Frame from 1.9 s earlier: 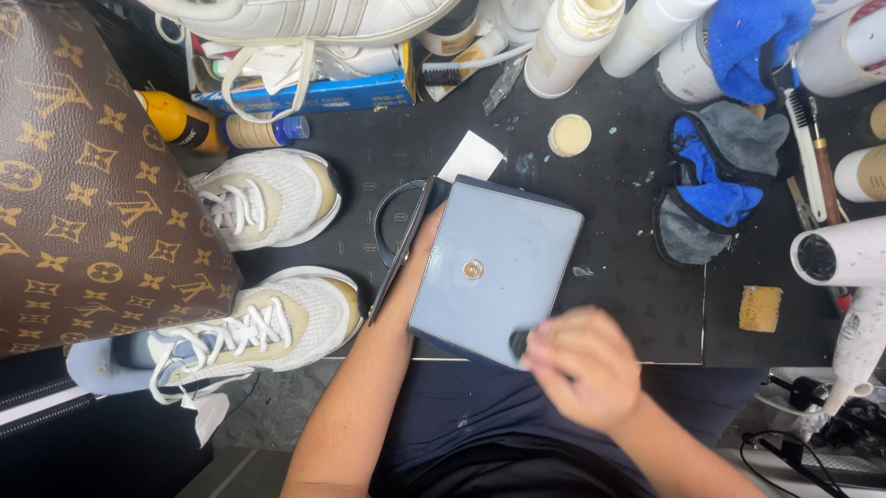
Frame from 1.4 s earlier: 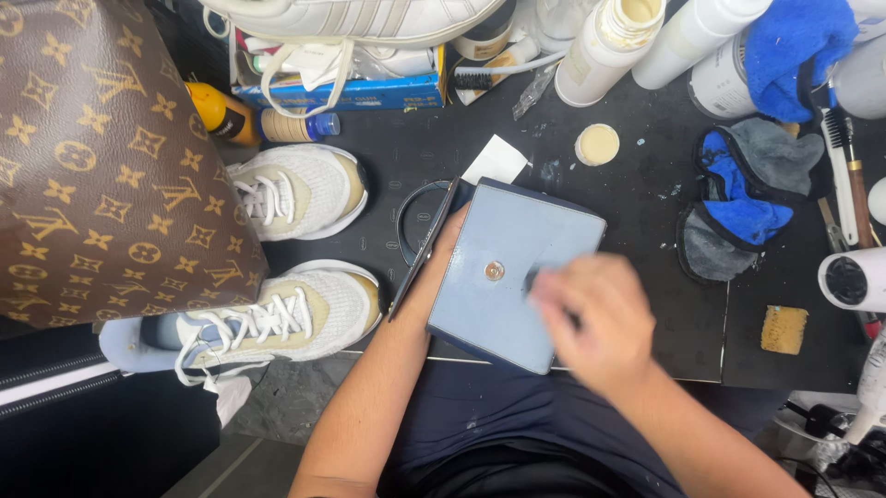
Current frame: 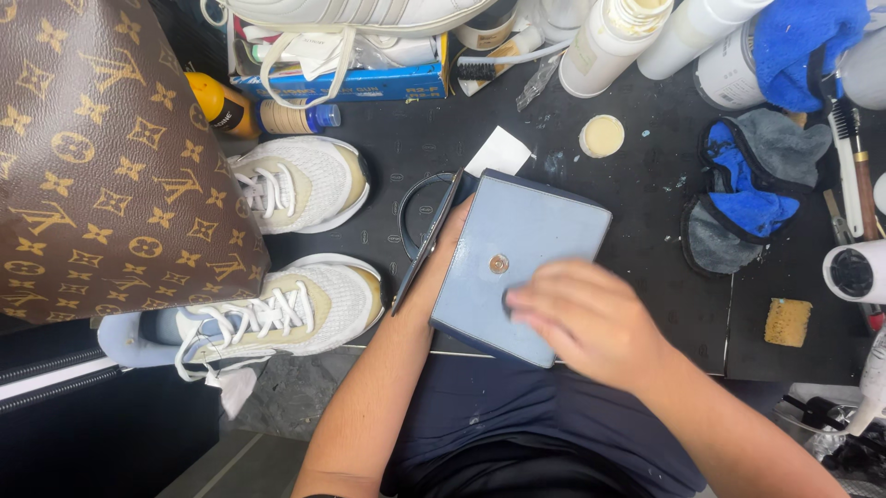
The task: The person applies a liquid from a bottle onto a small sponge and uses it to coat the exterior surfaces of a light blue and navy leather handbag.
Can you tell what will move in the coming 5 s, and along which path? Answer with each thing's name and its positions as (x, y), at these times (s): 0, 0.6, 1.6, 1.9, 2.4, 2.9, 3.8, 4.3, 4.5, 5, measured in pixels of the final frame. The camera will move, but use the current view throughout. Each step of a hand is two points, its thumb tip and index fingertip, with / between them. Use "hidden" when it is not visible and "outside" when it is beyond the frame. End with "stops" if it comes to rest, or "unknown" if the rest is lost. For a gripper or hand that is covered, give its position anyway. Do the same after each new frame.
black sponge applicator: (511, 300) (608, 282) (578, 222) (520, 268) (503, 196) (473, 218) (465, 299) (489, 328) (501, 311) (528, 270)
right hand: (523, 306)/(526, 284) (632, 267)/(618, 237) (569, 228)/(585, 213) (516, 279)/(526, 262) (495, 202)/(507, 182) (472, 233)/(476, 209) (486, 322)/(470, 291) (526, 336)/(490, 315) (497, 346)/(476, 322) (554, 300)/(534, 284)

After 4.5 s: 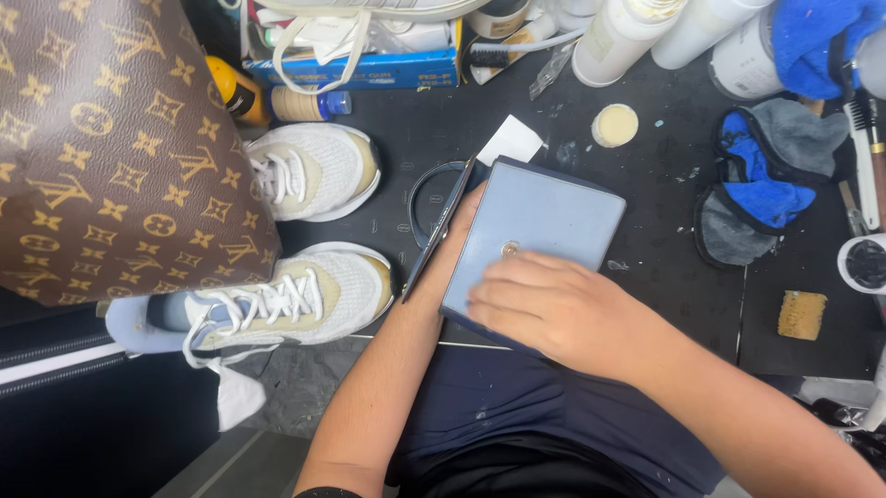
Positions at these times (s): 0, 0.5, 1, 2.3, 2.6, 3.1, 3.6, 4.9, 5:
light blue and navy handbag: (526, 255) (530, 258) (522, 259) (514, 269) (514, 265) (524, 264) (517, 267) (503, 272) (500, 260)
black sponge applicator: (505, 300) (532, 260) (502, 187) (597, 214) (506, 207) (547, 285) hidden (688, 283) (707, 279)
left hand: (505, 197)/(525, 184) (513, 206)/(529, 190) (501, 187)/(518, 185) (504, 201)/(519, 198) (501, 196)/(516, 190) (514, 206)/(527, 192) (500, 198)/(514, 197) (448, 182)/(504, 197) (454, 187)/(490, 192)
right hand: (501, 335)/(480, 311) (558, 289)/(538, 274) (516, 198)/(509, 174) (611, 221)/(606, 200) (529, 219)/(516, 199) (565, 306)/(555, 280) (601, 355)/(599, 328) (717, 291)/(718, 273) (728, 291)/(734, 272)

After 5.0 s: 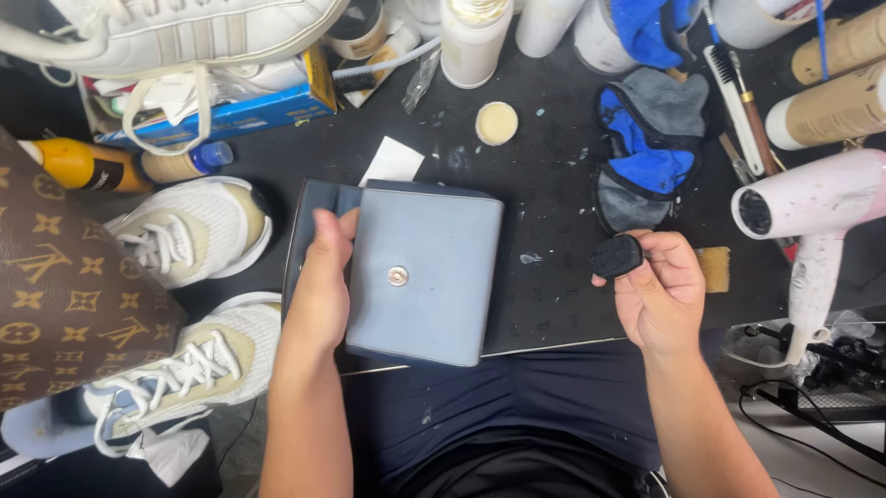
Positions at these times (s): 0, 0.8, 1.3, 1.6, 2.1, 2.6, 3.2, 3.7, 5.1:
black sponge applicator: (616, 256) (702, 254) (719, 254) (694, 257) (656, 262) (623, 266) (692, 308) (708, 367) hidden
blue and gray microfiber cloth: (647, 149) (647, 149) (662, 160) (698, 235) (673, 236) (649, 227) (606, 230) (613, 179) (630, 221)
left hand: (335, 216)/(389, 208) (610, 237)/(582, 188) (677, 208)/(671, 197) (703, 277)/(690, 256) (671, 265)/(676, 234) (624, 228)/(633, 229) (581, 256)/(598, 232) (624, 272)/(652, 194) (620, 263)/(625, 239)
right hand: (637, 265)/(638, 245) (715, 267)/(721, 253) (729, 270)/(730, 255) (686, 264)/(702, 230) (648, 265)/(672, 232) (638, 275)/(637, 249) (709, 309)/(712, 289) (717, 355)/(722, 332) (620, 259)/(609, 230)

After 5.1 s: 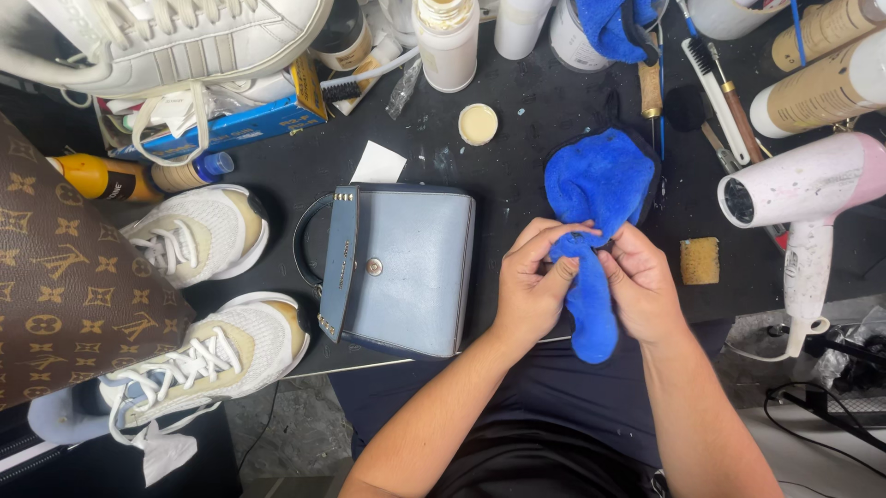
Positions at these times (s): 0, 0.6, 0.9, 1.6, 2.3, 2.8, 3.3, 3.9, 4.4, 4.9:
light blue and navy handbag: (397, 270) (397, 270) (397, 270) (397, 270) (397, 270) (397, 270) (397, 274) (418, 258) (431, 261) (434, 269)
black sponge applicator: hidden (611, 260) (617, 267) (587, 279) (629, 268) (633, 253) (508, 187) (512, 139) (461, 126) (460, 124)
blue and gray microfiber cloth: (598, 214) (583, 219) (586, 219) (587, 222) (591, 192) (604, 151) stops
left hand: (587, 255)/(593, 232) (542, 236)/(570, 216) (519, 256)/(563, 213) (552, 237)/(566, 232) (571, 208)/(568, 173) (586, 357)/(591, 319) (390, 313)/(345, 261) (351, 187)/(394, 195) (316, 184)/(411, 193) (273, 210)/(402, 195)
right hand: (596, 254)/(584, 226) (625, 257)/(610, 245) (636, 264)/(618, 252) (600, 281)/(578, 258) (634, 271)/(630, 249) (670, 244)/(642, 244) (526, 187)/(525, 177) (517, 137)/(528, 127) (462, 131)/(463, 116) (464, 134)/(464, 116)

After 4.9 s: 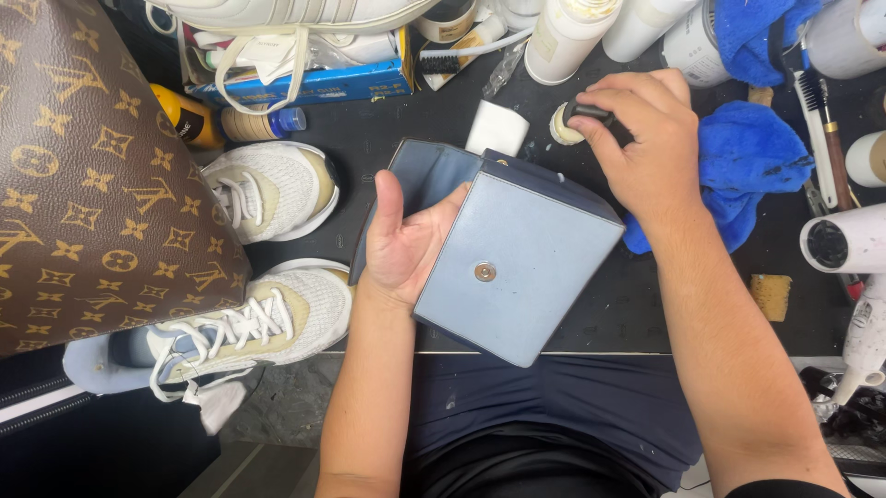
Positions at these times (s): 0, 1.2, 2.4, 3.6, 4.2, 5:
light blue and navy handbag: (509, 260) (502, 254) (496, 250) (502, 246) (501, 244) (505, 239)
black sponge applicator: (579, 115) (555, 256) (508, 197) (590, 257) (551, 288) (549, 227)
left hand: (375, 173)/(506, 179) (403, 168)/(507, 186) (399, 167)/(500, 179) (407, 163)/(507, 175) (404, 167)/(499, 173) (415, 168)/(501, 172)
right hand: (580, 126)/(586, 108) (593, 261)/(555, 250) (545, 201)/(509, 200) (621, 253)/(578, 247) (589, 283)/(543, 278) (580, 263)/(558, 245)

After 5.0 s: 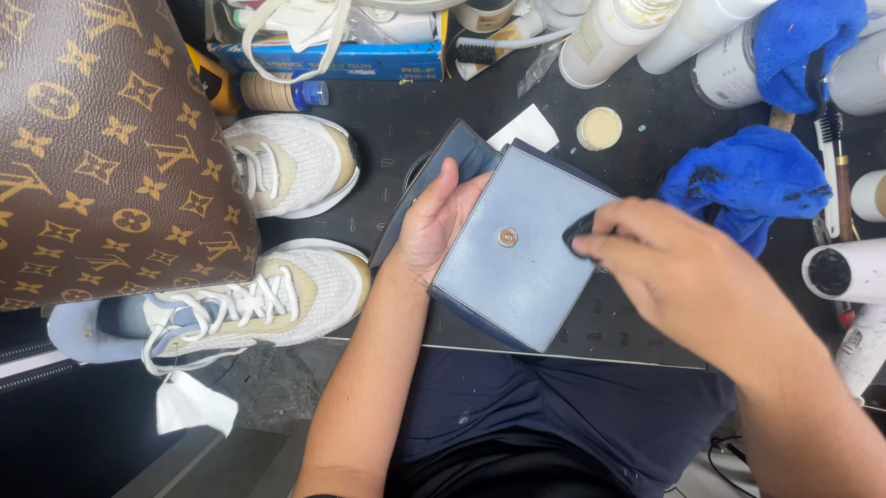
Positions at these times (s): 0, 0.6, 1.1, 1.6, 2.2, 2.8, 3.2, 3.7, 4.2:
black sponge applicator: (581, 235) (612, 126) (604, 126) (527, 201) (476, 233) (494, 200) (505, 215) (533, 283) (468, 264)
left hand: (446, 160)/(530, 175) (437, 177)/(518, 186) (435, 175)/(520, 185) (420, 169)/(520, 181) (404, 166)/(518, 181) stops
right hand: (610, 274)/(589, 253) (620, 136)/(622, 112) (613, 138)/(611, 112) (555, 209)/(541, 187) (517, 243)/(480, 232) (521, 219)/(501, 202) (544, 229)/(506, 220) (539, 305)/(531, 277) (481, 288)/(474, 270)

